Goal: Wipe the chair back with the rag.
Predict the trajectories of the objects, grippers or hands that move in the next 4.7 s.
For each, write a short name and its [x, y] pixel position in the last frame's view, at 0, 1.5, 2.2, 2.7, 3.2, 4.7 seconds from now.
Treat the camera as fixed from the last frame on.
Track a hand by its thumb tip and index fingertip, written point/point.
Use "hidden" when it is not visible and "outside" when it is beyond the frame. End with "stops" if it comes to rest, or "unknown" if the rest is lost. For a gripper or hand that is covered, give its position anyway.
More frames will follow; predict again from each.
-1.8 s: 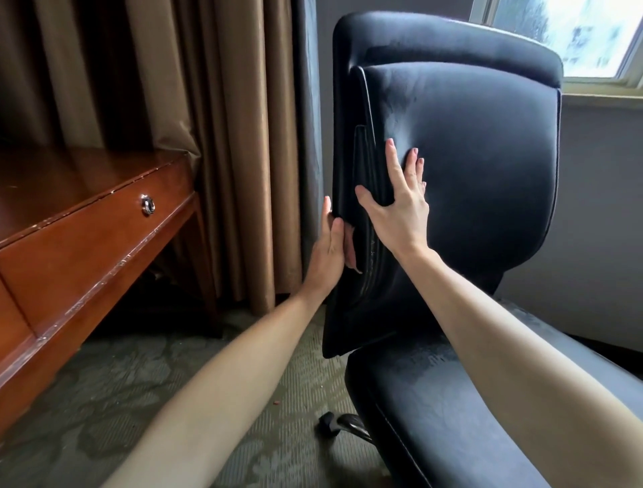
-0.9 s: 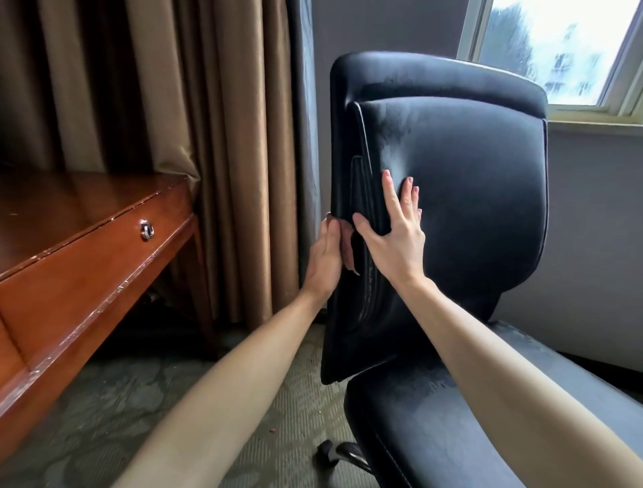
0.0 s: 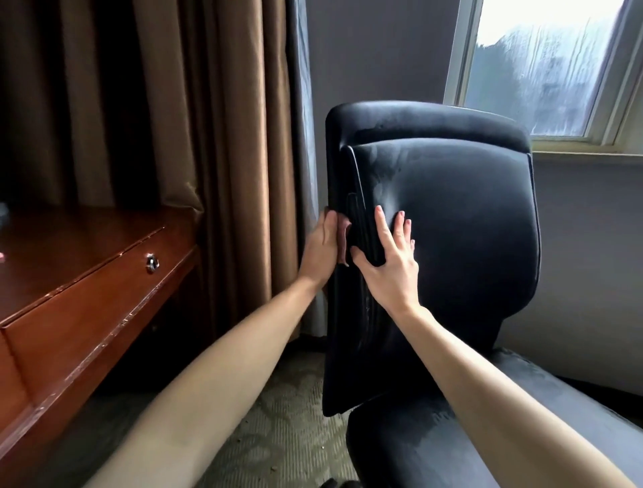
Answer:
pink rag: [343, 237] [345, 221] [340, 274] [348, 249] [346, 295] [491, 134]
left hand: [331, 212]/[350, 224] [327, 198]/[350, 210] [328, 247]/[348, 269] [330, 226]/[349, 235] [337, 275]/[344, 274] [460, 113]/[467, 112]
right hand: [354, 247]/[382, 206] [356, 247]/[383, 206] [354, 249]/[380, 207] [357, 248]/[383, 206] [357, 246]/[383, 207] [493, 123]/[496, 124]

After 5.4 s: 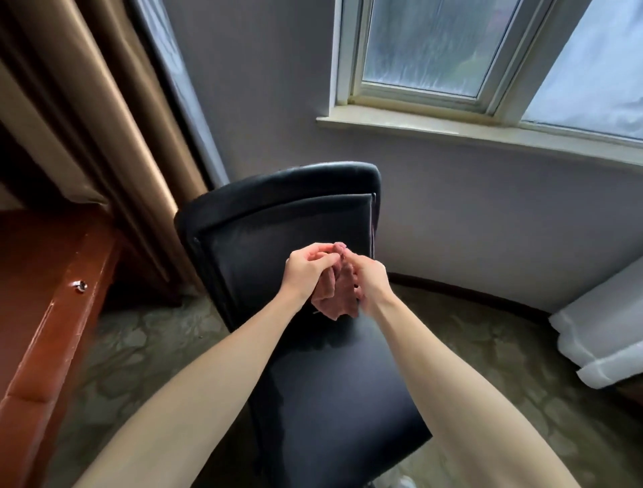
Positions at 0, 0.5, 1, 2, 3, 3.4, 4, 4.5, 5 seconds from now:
pink rag: [337, 286] [410, 266] [411, 248] [393, 173] [380, 170] [377, 172] [367, 188] [369, 210] [364, 191]
left hand: [336, 259]/[342, 249] [406, 246]/[409, 231] [407, 222]/[394, 216] [375, 165]/[361, 162] [372, 166]/[363, 161] [371, 165]/[361, 157] [365, 168]/[351, 153] [367, 190]/[355, 176] [357, 193]/[345, 179]
right hand: [337, 248]/[334, 260] [406, 232]/[393, 242] [404, 223]/[400, 226] [393, 163]/[387, 161] [383, 170]/[375, 163] [381, 166]/[369, 163] [372, 185]/[360, 172] [365, 206]/[374, 220] [360, 187]/[368, 199]

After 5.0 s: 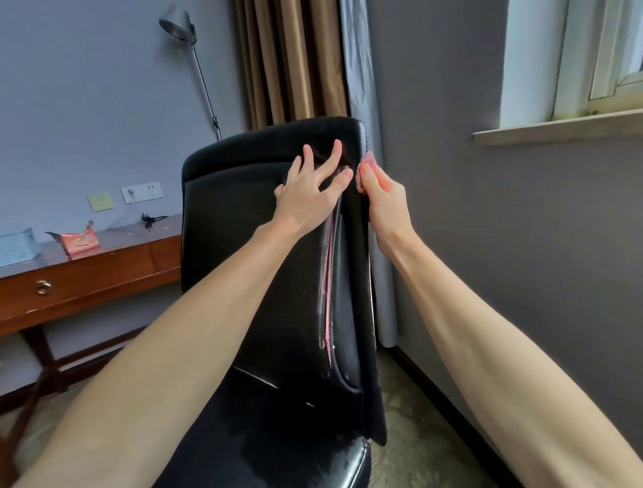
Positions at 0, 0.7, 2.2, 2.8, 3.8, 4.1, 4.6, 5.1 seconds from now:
pink rag: [364, 171] [378, 170] [378, 214] [377, 192] [378, 294] [376, 229] [375, 239] [378, 311]
left hand: [347, 168]/[339, 141] [357, 175]/[352, 143] [355, 188]/[349, 146] [360, 209]/[346, 153] [355, 229]/[331, 172] [351, 219]/[331, 172] [354, 237]/[326, 188] [349, 259]/[321, 209]
right hand: [364, 165]/[360, 185] [376, 161]/[369, 187] [375, 208]/[373, 226] [373, 182]/[373, 207] [375, 281]/[382, 311] [373, 218]/[373, 239] [370, 233]/[376, 259] [374, 301]/[381, 333]

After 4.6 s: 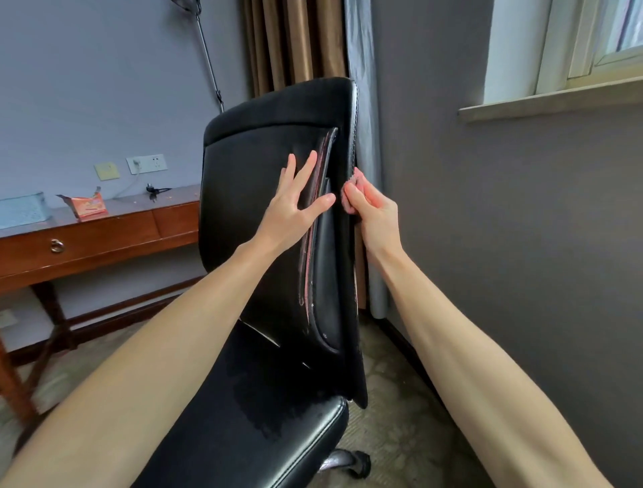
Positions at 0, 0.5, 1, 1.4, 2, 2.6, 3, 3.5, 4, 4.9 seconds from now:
pink rag: [350, 193] [352, 260] [349, 245] [348, 242] [352, 295] [356, 314] [352, 256] [348, 255] [351, 294] [347, 249]
black leather office chair: [271, 317] [271, 317] [271, 317] [271, 317] [271, 317] [271, 317] [271, 317] [271, 317] [271, 317] [251, 319]
left hand: [332, 192]/[311, 149] [328, 211]/[306, 168] [333, 235]/[302, 183] [333, 234]/[301, 181] [335, 233]/[302, 182] [337, 240]/[305, 185] [335, 238]/[302, 185] [334, 235]/[302, 185] [327, 232]/[304, 187] [320, 226]/[301, 184]
right hand: [346, 189]/[349, 211] [350, 252]/[353, 278] [346, 239]/[344, 264] [345, 233]/[350, 261] [349, 288]/[352, 308] [352, 309]/[352, 316] [351, 252]/[345, 267] [351, 246]/[344, 265] [352, 290]/[361, 272] [346, 246]/[355, 230]

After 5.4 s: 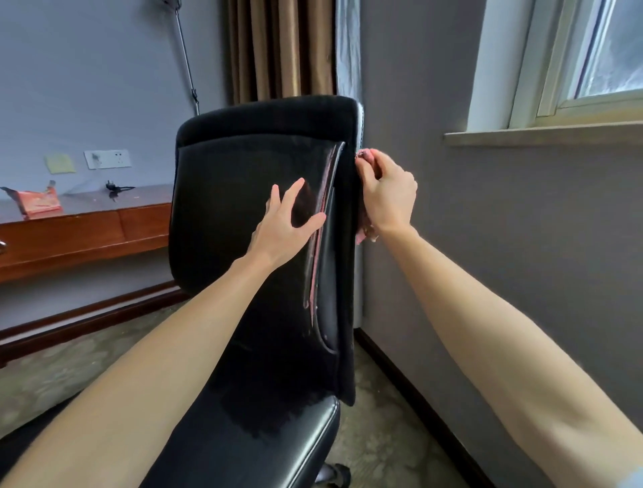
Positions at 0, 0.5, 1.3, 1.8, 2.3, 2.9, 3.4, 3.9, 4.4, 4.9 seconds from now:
pink rag: [364, 201] [348, 192] [348, 225] [333, 198] [327, 205] [326, 238] [319, 255] [315, 232] [320, 262] [308, 303]
black leather office chair: [253, 327] [246, 323] [243, 315] [232, 300] [224, 292] [213, 293] stops
left hand: [322, 213]/[302, 178] [323, 158]/[314, 147] [309, 199]/[308, 169] [297, 205]/[298, 171] [292, 209]/[293, 172] [293, 213]/[293, 176] [289, 210]/[291, 176] [281, 217]/[278, 174] [284, 233]/[280, 184] [286, 240]/[280, 194]
right hand: [362, 156]/[360, 158] [354, 161]/[356, 155] [326, 177]/[323, 172] [324, 143]/[321, 144] [310, 151]/[309, 150] [309, 194]/[308, 188] [304, 213]/[303, 205] [300, 183]/[298, 178] [293, 219]/[293, 220] [294, 274]/[292, 271]

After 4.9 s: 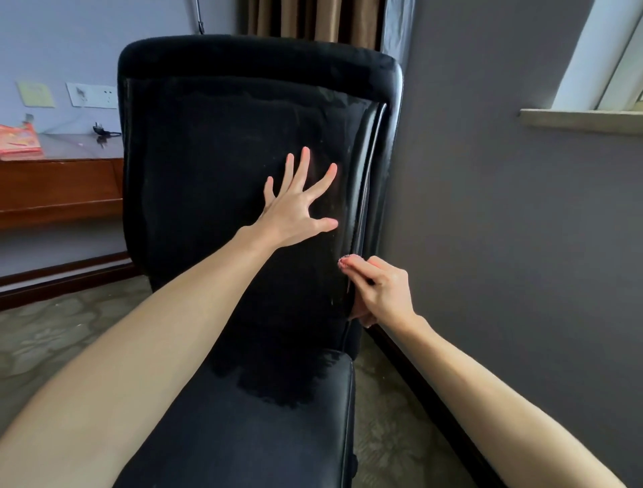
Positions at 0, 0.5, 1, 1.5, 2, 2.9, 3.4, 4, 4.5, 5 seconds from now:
pink rag: [360, 302] [356, 320] [359, 302] [379, 242] [384, 253] [372, 287] [354, 350] [359, 267] [369, 306] [353, 329]
left hand: [335, 221]/[333, 163] [331, 211]/[331, 164] [334, 212]/[333, 164] [317, 217]/[332, 159] [306, 223]/[319, 156] [336, 232]/[323, 173] [338, 235]/[326, 180] [337, 237]/[326, 180] [345, 239]/[326, 180] [348, 241]/[326, 180]
right hand: [345, 265]/[340, 260] [341, 292]/[338, 288] [345, 275]/[341, 271] [360, 189]/[357, 187] [356, 196]/[352, 196] [351, 236]/[348, 232] [337, 302]/[338, 303] [374, 238]/[379, 221] [373, 296]/[372, 281] [368, 289]/[364, 281]

